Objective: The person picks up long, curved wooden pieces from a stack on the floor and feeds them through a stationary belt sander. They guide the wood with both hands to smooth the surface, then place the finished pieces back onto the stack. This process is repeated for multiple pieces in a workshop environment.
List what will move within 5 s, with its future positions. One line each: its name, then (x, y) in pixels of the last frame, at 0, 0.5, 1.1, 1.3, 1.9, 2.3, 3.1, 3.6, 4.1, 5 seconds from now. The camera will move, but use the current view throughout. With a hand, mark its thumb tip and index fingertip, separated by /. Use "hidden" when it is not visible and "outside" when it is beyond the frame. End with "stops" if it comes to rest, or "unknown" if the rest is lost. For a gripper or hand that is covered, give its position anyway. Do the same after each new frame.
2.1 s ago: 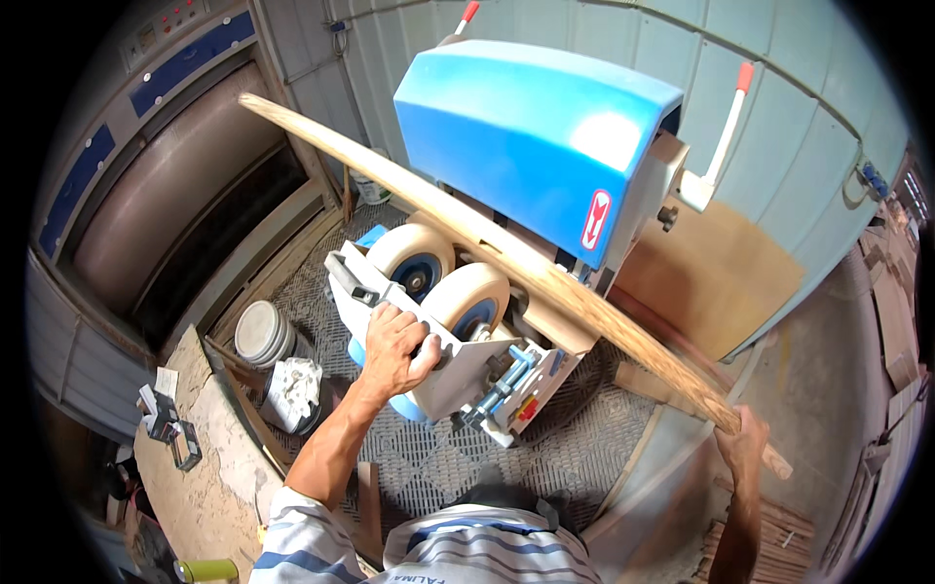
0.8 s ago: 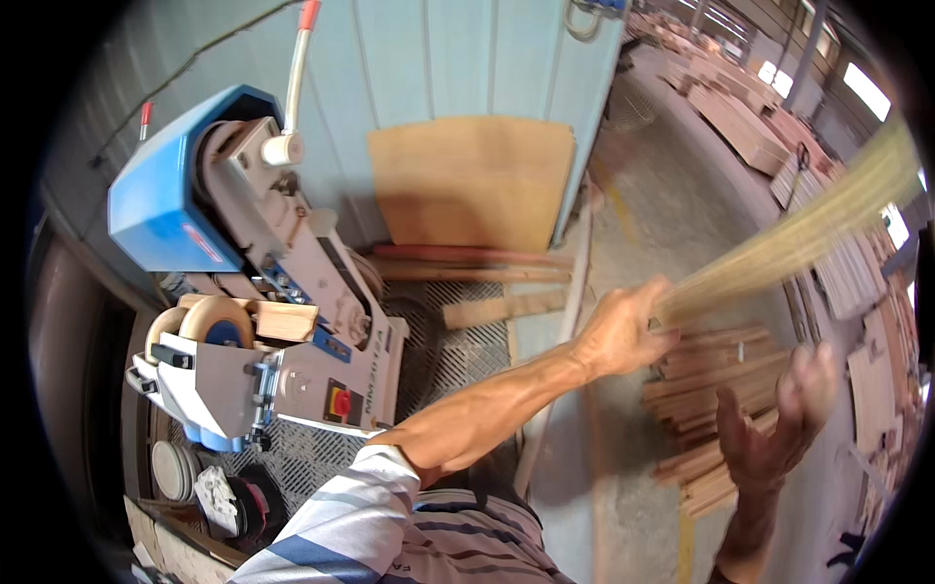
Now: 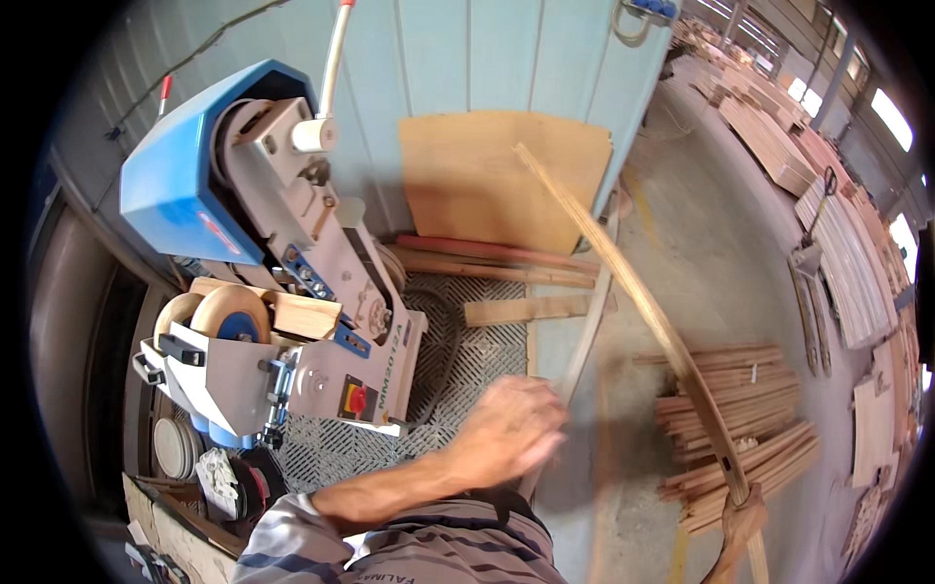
long curved wooden piece: (657, 324) (698, 127) (359, 253) (367, 283) (420, 317) (424, 309) (420, 304) (425, 307) stops
sander's hinged feed wheel assembly with handles: (216, 358) (209, 369) (205, 384) (206, 393) (209, 391) (208, 383) (206, 368) stops
left hand: (568, 449)/(581, 423) (197, 338)/(191, 342) (195, 380)/(193, 387) (195, 403)/(193, 409) (192, 397)/(192, 402) (190, 388)/(190, 393) (198, 344)/(190, 350) stops
right hand: (737, 493)/(748, 490) (718, 415)/(728, 412) (660, 381)/(667, 376) (653, 375)/(661, 372) (646, 371)/(664, 365) (648, 350)/(664, 350) (659, 336)/(663, 330) (652, 334)/(660, 332) stops

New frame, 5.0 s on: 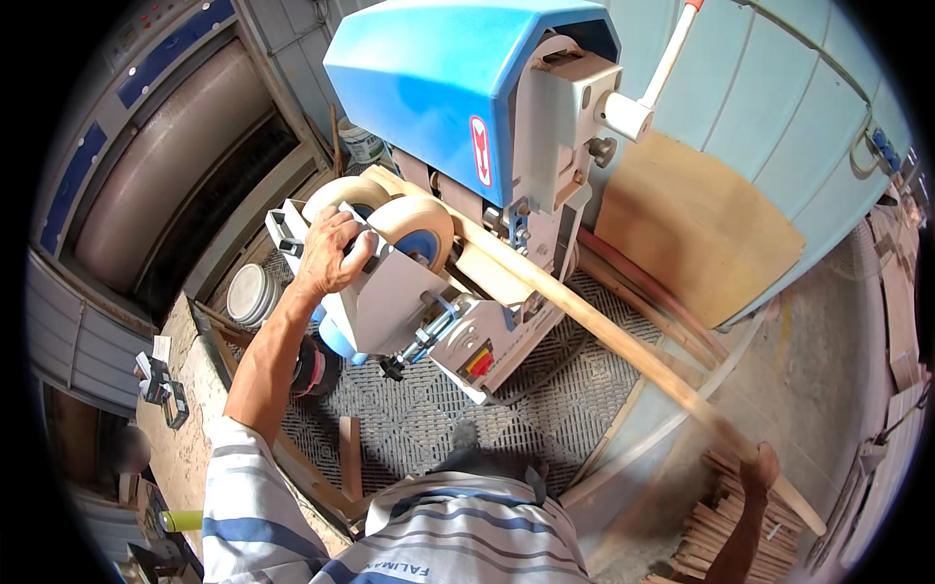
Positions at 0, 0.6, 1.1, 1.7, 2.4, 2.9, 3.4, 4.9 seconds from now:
right hand: (750, 450)/(756, 454) (749, 450)/(755, 454) (749, 454)/(753, 454) (747, 452)/(753, 454) (747, 454)/(752, 452) (746, 450)/(750, 451) (737, 447)/(746, 449) (722, 453)/(743, 444)

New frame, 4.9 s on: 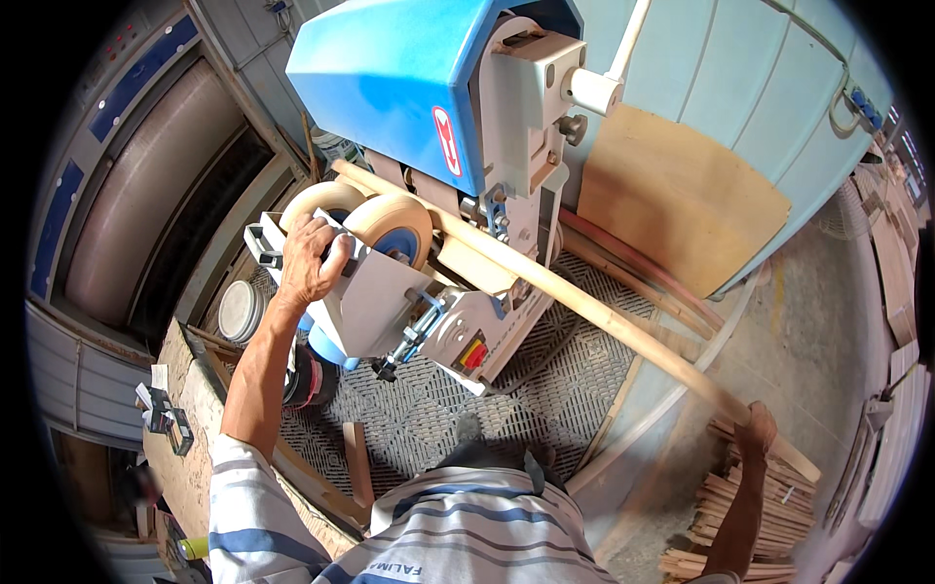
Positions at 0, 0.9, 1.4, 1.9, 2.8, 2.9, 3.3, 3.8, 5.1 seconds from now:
long curved wooden piece: (567, 293) (561, 290) (554, 283) (552, 281) (546, 278) (545, 278) (542, 276) (538, 272) (551, 286)
right hand: (727, 423)/(748, 412) (730, 415)/(742, 405) (727, 417)/(740, 404) (731, 409)/(737, 402) (727, 400)/(733, 398) (726, 399)/(733, 398) (726, 398)/(732, 396) (722, 394)/(728, 394) (707, 399)/(716, 385)

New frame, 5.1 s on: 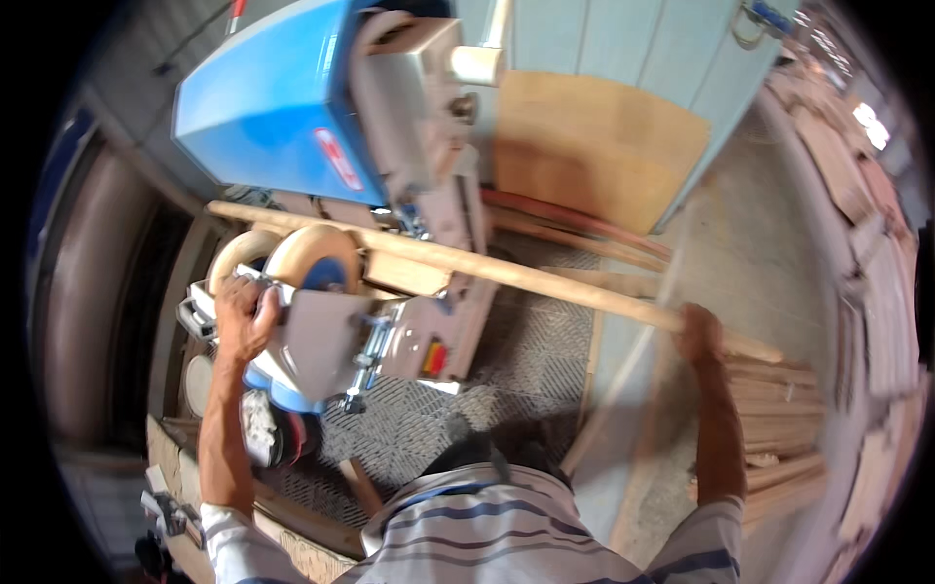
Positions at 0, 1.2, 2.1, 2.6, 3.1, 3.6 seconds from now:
long curved wooden piece: (489, 269) (450, 253) (444, 248) (400, 237) (362, 200) (290, 113)
sander's hinged feed wheel assembly with handles: (292, 310) (281, 313) (274, 340) (265, 340) (255, 345) (260, 337)
left hand: (274, 294)/(264, 303) (283, 294)/(266, 307) (274, 387)/(264, 397) (281, 387)/(271, 399) (283, 359)/(274, 371) (285, 280)/(282, 295)
right hand: (679, 332)/(683, 317) (667, 314)/(674, 313) (665, 315)/(672, 307) (597, 302)/(602, 285) (651, 282)/(640, 265) (648, 290)/(658, 261)

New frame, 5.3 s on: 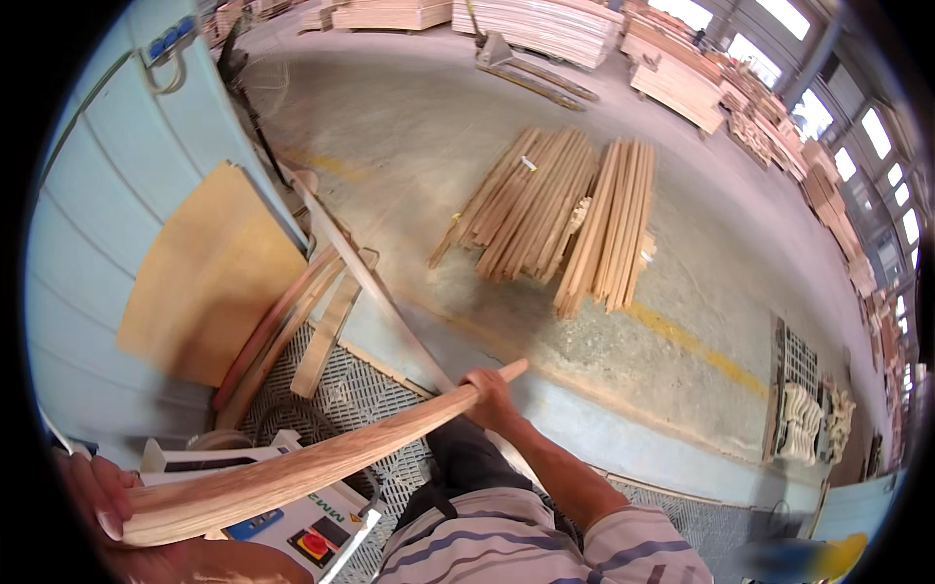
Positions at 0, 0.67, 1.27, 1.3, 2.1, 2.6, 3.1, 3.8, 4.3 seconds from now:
long curved wooden piece: (248, 492) (402, 210) (517, 126) (524, 126) (574, 175) (547, 181) (535, 203) (531, 211) (531, 211)
long curved wooden piece: (479, 194) (479, 194) (479, 194) (479, 194) (479, 194) (479, 194) (479, 194) (470, 212) (462, 202)
right hand: (461, 398)/(464, 386) (572, 372)/(575, 367) (572, 320)/(582, 320) (572, 322)/(582, 323) (548, 270)/(553, 282) (513, 253)/(519, 263) (504, 259)/(516, 269) (511, 262)/(518, 269) (515, 262)/(520, 269)

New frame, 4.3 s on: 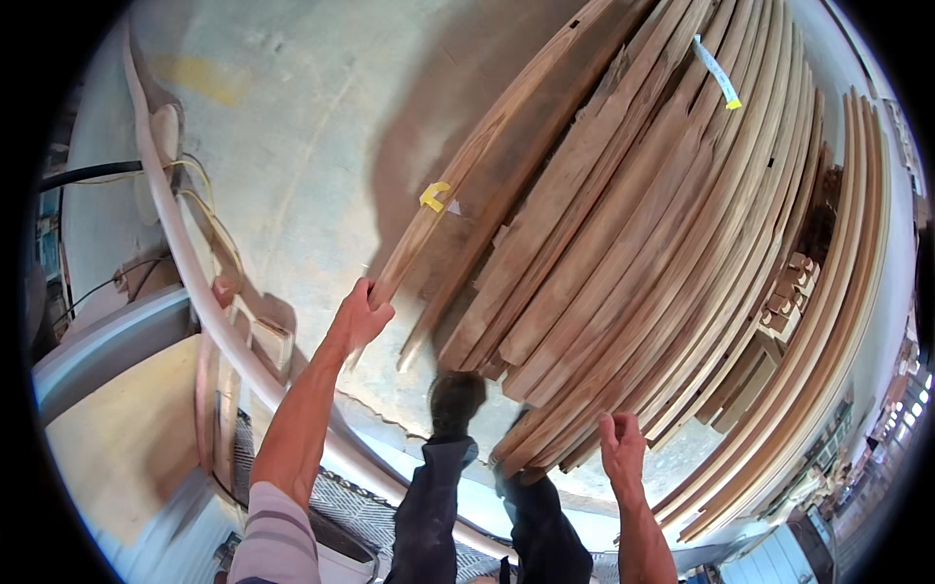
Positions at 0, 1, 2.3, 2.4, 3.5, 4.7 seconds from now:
long curved wooden piece: (497, 117) (580, 112) (581, 132) (566, 140) (507, 193) (545, 465)
white paper tag with yellow tape: (437, 197) (436, 333) (471, 309) (479, 341) (661, 231) (821, 394)
left hand: (388, 305)/(377, 289) (401, 503)/(377, 465) (403, 501)/(381, 461) (405, 503)/(382, 460) (388, 493)/(372, 457) outside
right hand: (604, 417)/(611, 422) (467, 343)/(477, 295) (489, 343)/(482, 313) (495, 350)/(493, 323) (659, 252)/(684, 236) (532, 557)/(509, 545)

